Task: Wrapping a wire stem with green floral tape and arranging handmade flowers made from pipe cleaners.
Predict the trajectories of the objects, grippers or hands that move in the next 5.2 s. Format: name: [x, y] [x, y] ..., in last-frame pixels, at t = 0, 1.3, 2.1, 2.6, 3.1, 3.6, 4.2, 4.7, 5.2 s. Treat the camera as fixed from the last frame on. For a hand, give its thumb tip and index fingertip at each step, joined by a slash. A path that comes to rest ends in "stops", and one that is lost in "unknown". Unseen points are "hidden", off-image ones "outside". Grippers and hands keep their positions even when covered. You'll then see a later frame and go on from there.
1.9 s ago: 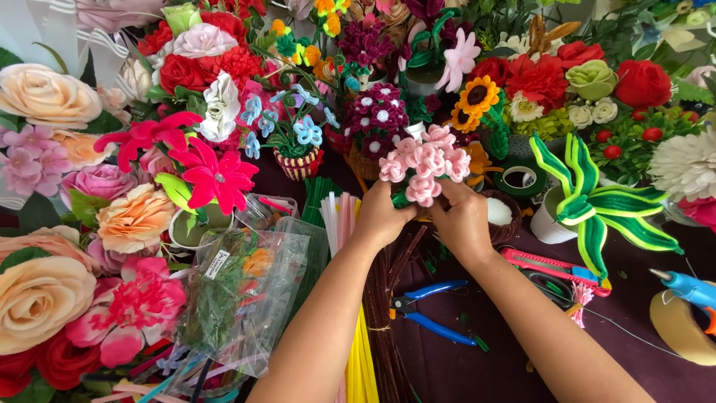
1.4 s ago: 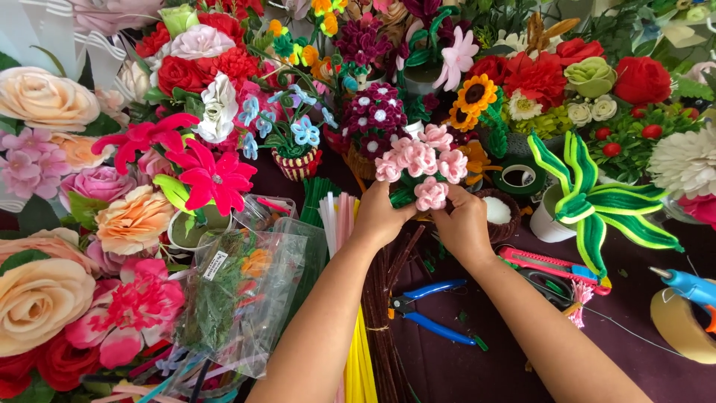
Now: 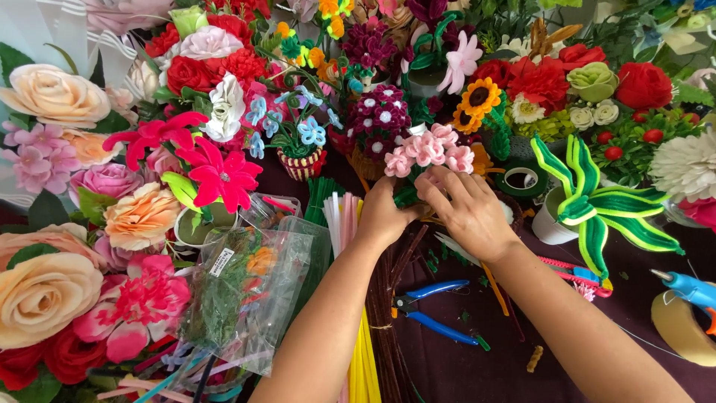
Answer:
single brown pipe cleaner: hidden hidden hidden hidden hidden hidden hidden [379, 270] [404, 241]
bundle of pink pipe cleaners: [348, 218] [348, 218] [349, 268] [333, 321] [326, 319] stops
blue-handled cutting pliers: [430, 308] [429, 313] [441, 318] [476, 297] [485, 316] stops
left hand: [423, 201]/[408, 186] [427, 215]/[405, 169] [370, 349]/[377, 328] [422, 372]/[414, 328] [409, 390]/[387, 373] outside outside outside/[398, 383] outside
right hand: [429, 184]/[422, 180] [440, 314]/[431, 284] [424, 356]/[408, 323] [470, 308]/[459, 302] [490, 245]/[498, 218] [400, 291]/[391, 278] [396, 295]/[401, 295] [374, 309]/[381, 313] [385, 282]/[393, 285]

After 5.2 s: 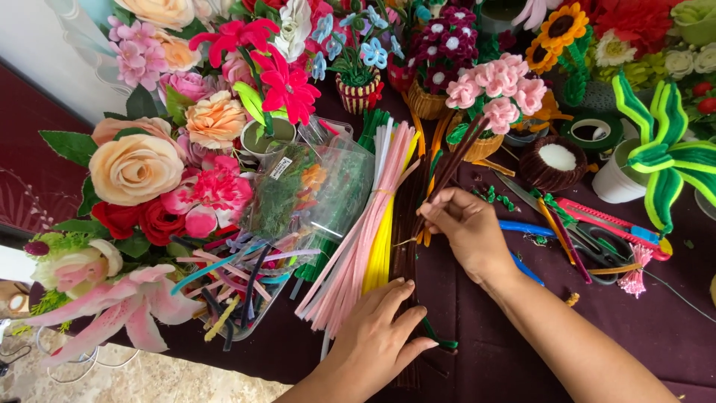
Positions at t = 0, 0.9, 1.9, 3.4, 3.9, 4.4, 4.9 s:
single brown pipe cleaner: [450, 170] [422, 177] [422, 163] outside [538, 324] [707, 363] [715, 352]
left hand: [435, 340]/[421, 313] [417, 246]/[414, 229] [406, 223]/[406, 208] [432, 225]/[437, 215] [512, 320]/[489, 324] [510, 306]/[501, 286] [506, 244]/[511, 232]
right hand: [424, 208]/[433, 211] [416, 206]/[414, 201] [415, 203]/[421, 186] [703, 238]/[690, 251] [557, 340]/[545, 310] [595, 269]/[593, 254] [613, 252]/[599, 246]

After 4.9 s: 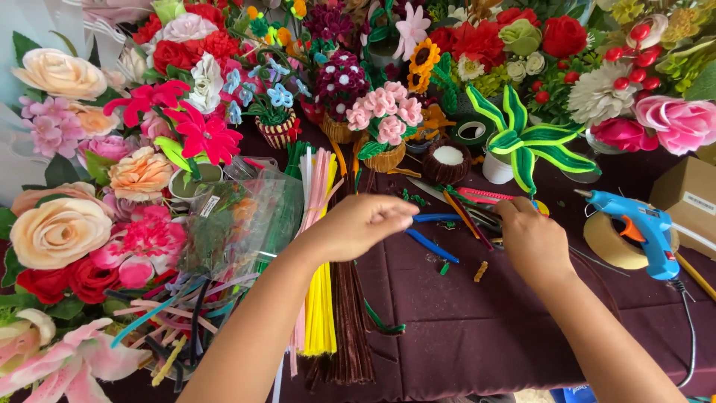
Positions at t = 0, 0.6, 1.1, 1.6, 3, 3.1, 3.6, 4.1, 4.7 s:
thin green floral wire: [593, 261] [423, 208] [400, 221] [430, 254] [377, 273] [376, 270] [333, 224] [369, 267] [370, 267]
single brown pipe cleaner: [593, 278] [546, 283] [522, 247] [500, 215] [524, 147] [539, 146] [483, 122] [438, 103] [423, 157]
bundle of pink flower stamens: [526, 228] [526, 228] [526, 228] [526, 228] [526, 228] [526, 228] [447, 139] [438, 127] [438, 127]
left hand: [407, 221]/[415, 214] [388, 184]/[394, 171] [348, 169]/[353, 157] [335, 167]/[342, 156] [327, 168]/[329, 148] [328, 163]/[332, 142] [334, 110]/[349, 62] [385, 167]/[390, 154] [395, 179]/[393, 161]
right hand: [510, 219]/[500, 217] [457, 267]/[450, 252] [490, 279]/[491, 246] [488, 232]/[484, 224] [506, 131]/[497, 133] [516, 147]/[510, 134] [439, 154]/[441, 153] [437, 118]/[439, 106] [439, 163]/[425, 160]

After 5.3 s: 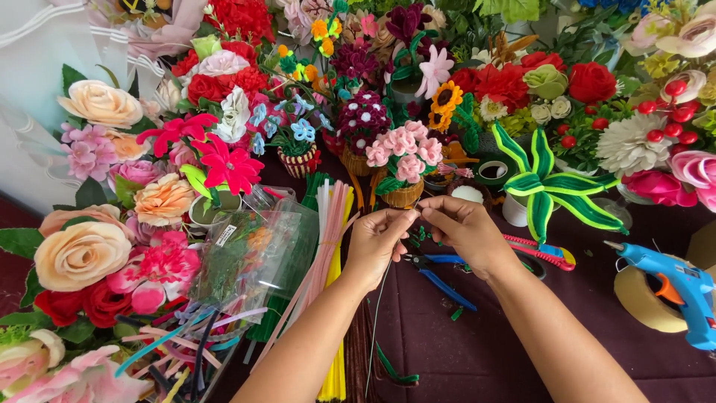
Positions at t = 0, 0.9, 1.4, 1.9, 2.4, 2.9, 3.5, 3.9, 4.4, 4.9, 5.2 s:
thin green floral wire: [378, 300] [380, 302] [377, 315] [378, 317] [393, 307] [479, 305] [441, 320] [464, 321] [460, 322] [483, 343] [473, 238]
single brown pipe cleaner: [423, 206] [419, 207] hidden hidden hidden hidden hidden hidden [414, 240] [383, 218] [503, 326]
left hand: [414, 218]/[414, 214] [416, 220]/[413, 202] [409, 221]/[414, 209] [410, 220]/[411, 206] [415, 215]/[417, 199] [389, 206]/[404, 219] [398, 215]/[393, 251] [407, 229]/[397, 249] [407, 230]/[393, 250] [369, 204]/[360, 231] [251, 207]/[275, 244]
right hand: [427, 210]/[415, 206] [423, 211]/[411, 211] [422, 209]/[415, 218] [420, 208]/[415, 219] [446, 190]/[442, 193] [409, 208]/[400, 216] [405, 238]/[400, 240] [410, 242]/[403, 242] [415, 243]/[410, 248] [394, 225]/[383, 234] [298, 240]/[294, 221]

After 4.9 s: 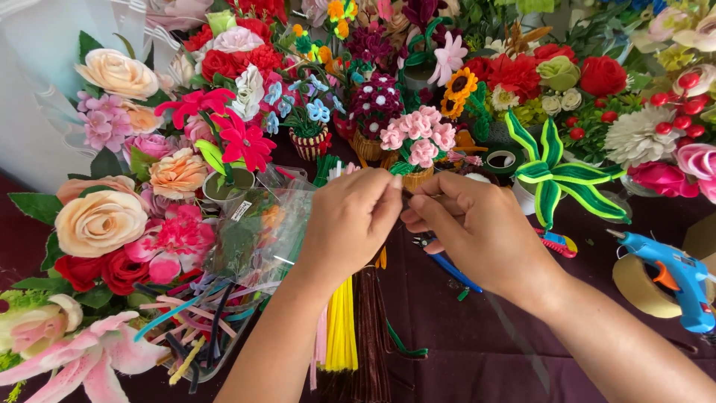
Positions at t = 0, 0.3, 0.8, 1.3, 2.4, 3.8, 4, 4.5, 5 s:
thin green floral wire: [501, 313] [493, 217] [482, 94] [488, 73] [499, 92] [438, 99] [437, 94] [457, 248] [493, 87]
single brown pipe cleaner: [407, 196] [535, 288] [395, 184] [424, 197] [425, 193] hidden hidden hidden [425, 196]
left hand: [394, 181]/[384, 207] [294, 174]/[313, 211] [380, 179]/[395, 200] [413, 189]/[422, 212] [421, 199]/[424, 195] [420, 201]/[423, 208] [421, 196]/[418, 196] [414, 196]/[420, 206] [424, 202]/[421, 191]
right hand: [418, 202]/[405, 212] [342, 205]/[338, 187] [398, 185]/[397, 183] [419, 200]/[416, 191] [431, 190]/[422, 183] [423, 190]/[416, 195] [426, 185]/[420, 188] [423, 191]/[416, 189] [429, 189]/[425, 190]

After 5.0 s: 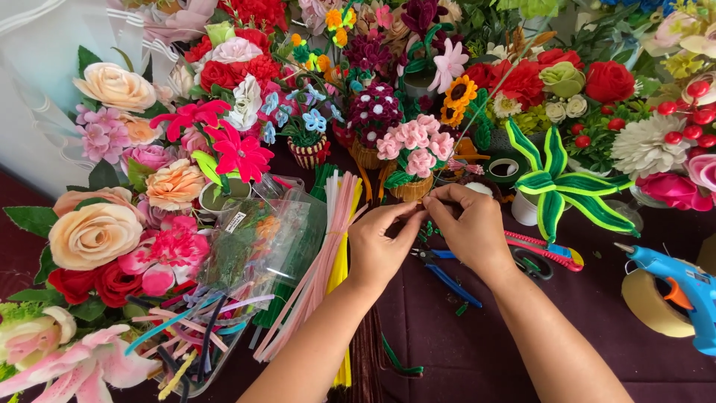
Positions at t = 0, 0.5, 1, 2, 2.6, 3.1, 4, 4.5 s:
thin green floral wire: [492, 95] [519, 96] [458, 110] [481, 111] [459, 97] [481, 106] [452, 91] [371, 124]
single brown pipe cleaner: [423, 207] hidden hidden hidden [424, 209] [465, 221] [562, 250] [532, 213]
left hand: [422, 213]/[418, 202] [418, 212]/[417, 209] [432, 221]/[427, 214] [420, 215]/[422, 210] [431, 219]/[423, 203] [425, 218]/[428, 212] [427, 220]/[429, 213] [401, 197]/[402, 195]
right hand: [427, 200]/[424, 201] [428, 205]/[423, 207] [427, 202]/[423, 206] [428, 204]/[423, 210] [433, 200]/[424, 205] [432, 201]/[425, 203] [444, 224]/[443, 225] [437, 213]/[420, 217]

